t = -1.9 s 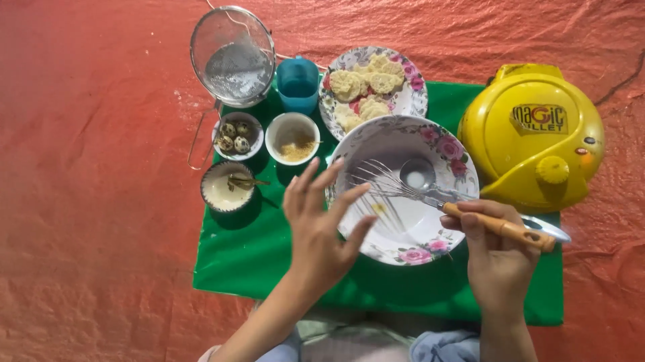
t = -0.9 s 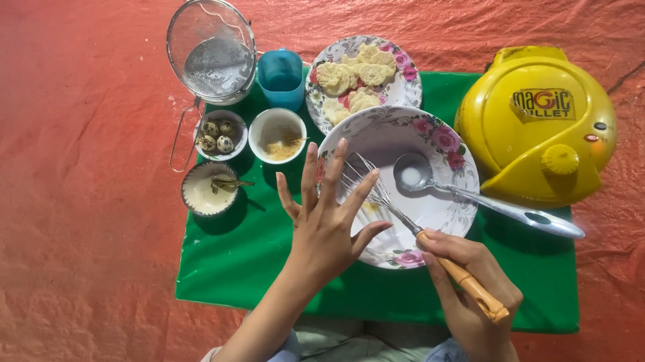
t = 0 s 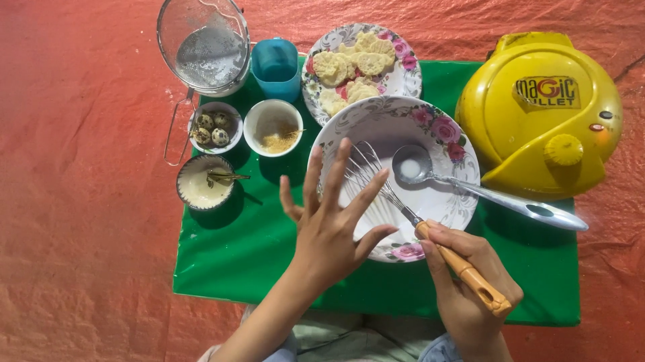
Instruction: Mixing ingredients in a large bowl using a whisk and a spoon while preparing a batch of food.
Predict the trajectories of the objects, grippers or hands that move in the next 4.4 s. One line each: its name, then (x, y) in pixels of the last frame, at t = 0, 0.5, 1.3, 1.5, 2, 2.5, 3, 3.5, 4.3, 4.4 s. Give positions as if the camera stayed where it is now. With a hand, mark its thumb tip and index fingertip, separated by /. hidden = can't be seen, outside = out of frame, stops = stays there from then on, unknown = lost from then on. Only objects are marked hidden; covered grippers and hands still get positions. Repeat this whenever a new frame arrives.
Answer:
wire whisk with wooden handle: (410, 215) (417, 209) (418, 211) (416, 212) (418, 213) (414, 216) (417, 214) (423, 212) (448, 237) (450, 238)
left hand: (400, 225)/(385, 171) (382, 236)/(371, 194) (411, 212)/(395, 159) (407, 215)/(392, 168) (396, 229)/(382, 184) (402, 209)/(389, 166) (394, 223)/(381, 176) (377, 219)/(374, 191) (395, 243)/(409, 191) (390, 244)/(406, 194)
right hand: (420, 244)/(435, 233) (424, 239)/(446, 225) (429, 234)/(444, 229) (429, 232)/(444, 232) (431, 232)/(444, 235) (424, 238)/(440, 240) (430, 235)/(442, 234) (438, 229)/(453, 239) (492, 258)/(504, 272) (494, 264)/(503, 274)

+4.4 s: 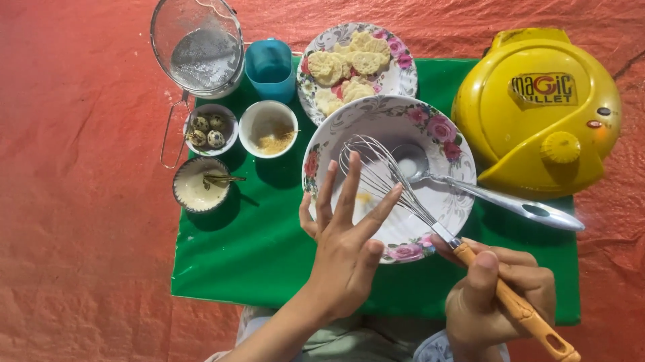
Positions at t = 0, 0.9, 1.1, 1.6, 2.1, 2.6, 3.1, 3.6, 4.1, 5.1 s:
wire whisk with wooden handle: (445, 233) (444, 236) (438, 233) (355, 235) (305, 215) (292, 224) (282, 227) (286, 228) (285, 214) (301, 186)
metal ladle spoon: (474, 190) (474, 190) (474, 190) (474, 190) (474, 190) (450, 217) (428, 223) (425, 195) (428, 198) (468, 198)
left hand: (384, 238)/(401, 189) (381, 268)/(388, 217) (365, 238)/(350, 221) (389, 239)/(375, 195) (306, 206)/(313, 177) (270, 224)/(287, 188) (260, 226)/(279, 192) (264, 227)/(283, 195) (258, 217)/(281, 186) (254, 172)/(296, 151)
right hand: (490, 258)/(499, 268) (475, 248)/(487, 272) (457, 241)/(475, 267) (369, 274)/(384, 235) (513, 226)/(530, 205) (470, 256)/(483, 251) (441, 252)/(440, 240) (444, 204)/(444, 196) (464, 197)/(452, 192) (502, 197)/(479, 193)

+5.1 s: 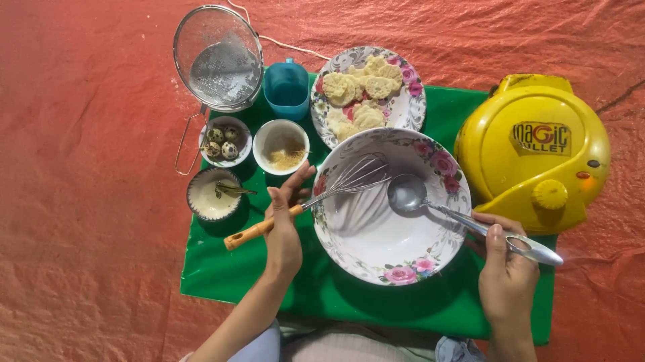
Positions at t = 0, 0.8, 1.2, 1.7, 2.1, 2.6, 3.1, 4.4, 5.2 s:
wire whisk with wooden handle: (311, 202) (304, 238) (311, 225) (312, 216) (360, 222) (358, 220) (382, 208) (479, 257) (479, 271)
metal ladle spoon: (466, 220) (476, 253) (456, 244) (445, 243) (358, 256) (345, 258) (345, 241) (319, 247) (348, 263)
large floral mixing bowl: (391, 206) (381, 221) (374, 217) (369, 212) stops
left hand: (269, 189)/(307, 166) (250, 241)/(281, 192) (270, 215)/(304, 173) (288, 205)/(296, 168) (385, 249)/(358, 183) (365, 233)/(359, 200) (374, 227)/(352, 183) (325, 252)/(348, 238) (359, 280)/(373, 271)
right hand: (497, 227)/(477, 219) (521, 266)/(488, 247) (503, 247)/(474, 235) (487, 248)/(471, 236) (362, 285)/(365, 258) (391, 250)/(409, 220) (388, 216)/(379, 198) (508, 260)/(499, 257) (532, 294)/(538, 300)

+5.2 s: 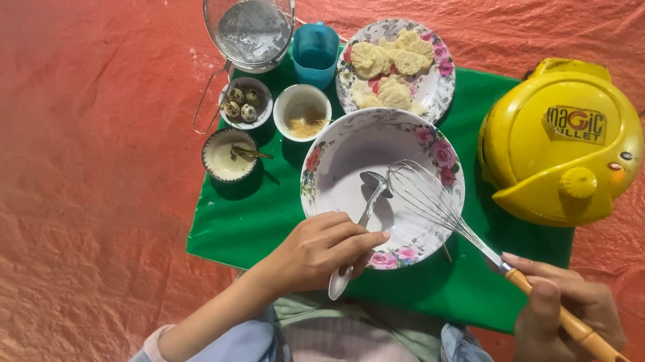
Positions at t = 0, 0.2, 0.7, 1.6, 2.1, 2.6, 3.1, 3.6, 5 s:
wire whisk with wooden handle: (489, 253) (479, 264) (470, 287) (441, 262) (455, 266) (424, 257) (439, 270) (460, 258) (436, 269)
metal ladle spoon: (361, 225) (367, 226) (379, 230) (380, 233) (379, 231) (374, 235) (376, 235) (377, 235) (381, 242)
left hand: (368, 249)/(385, 237) (377, 256)/(387, 241) (400, 261)/(380, 261) (390, 258)/(386, 267) (393, 254)/(380, 263) (395, 258)/(377, 265) (395, 255)/(373, 268) (395, 255)/(371, 268) (394, 265)/(387, 274)
right hand: (543, 279)/(547, 287) (527, 299)/(536, 306) (520, 339)/(511, 326) (457, 280)/(467, 314) (496, 308)/(505, 311) (453, 282)/(453, 302) (480, 307)/(479, 316) (489, 293)/(502, 297) (464, 292)/(477, 328)

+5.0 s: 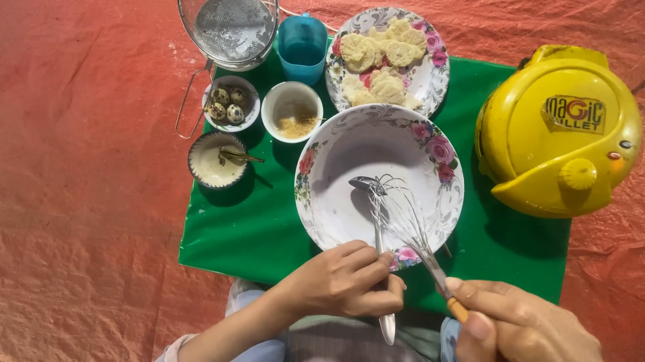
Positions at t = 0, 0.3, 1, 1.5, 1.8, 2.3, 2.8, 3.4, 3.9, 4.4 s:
wire whisk with wooden handle: (438, 276) (408, 273) (470, 249) (503, 234) (462, 249) (467, 250) (470, 258) (486, 232) (481, 243) (429, 232)
metal ladle spoon: (380, 247) (381, 249) (374, 241) (338, 214) (341, 228) (339, 228) (339, 226) (308, 178) (306, 174) (295, 160)
left hand: (394, 272)/(388, 283) (395, 273)/(392, 283) (391, 278)/(388, 277) (344, 240)/(356, 228) (334, 261)/(347, 253) (338, 260)/(349, 252) (338, 258)/(349, 250) (311, 180)/(315, 170) (312, 166)/(287, 141) (323, 164)/(290, 119)
right hand: (470, 299)/(484, 337) (418, 306)/(423, 323) (509, 262)/(504, 292) (574, 254)/(576, 268) (508, 271)/(519, 281) (512, 274)/(521, 288) (515, 283)/(521, 298) (530, 245)/(534, 260) (543, 261)/(526, 267) (465, 249)/(458, 249)

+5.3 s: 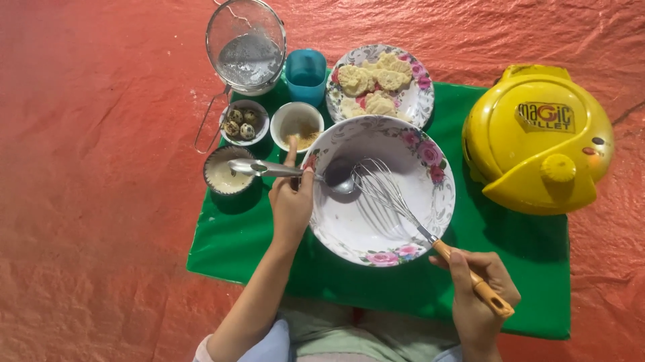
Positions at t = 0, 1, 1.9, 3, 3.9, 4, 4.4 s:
wire whisk with wooden handle: (427, 234) (478, 254) (469, 273) (479, 269) (477, 277) (480, 279) (471, 268)
metal ladle spoon: (292, 172) (307, 174) stops
left hand: (309, 173)/(295, 141) (327, 169)/(334, 141) (323, 169)/(328, 142) (325, 172)/(329, 145) (324, 171)/(325, 147) stops
right hand: (454, 257)/(455, 261) (515, 284)/(522, 285) (503, 306)/(510, 306) (524, 293)/(532, 299) (525, 301)/(532, 310) (533, 305)/(523, 315) (482, 294)/(504, 281)

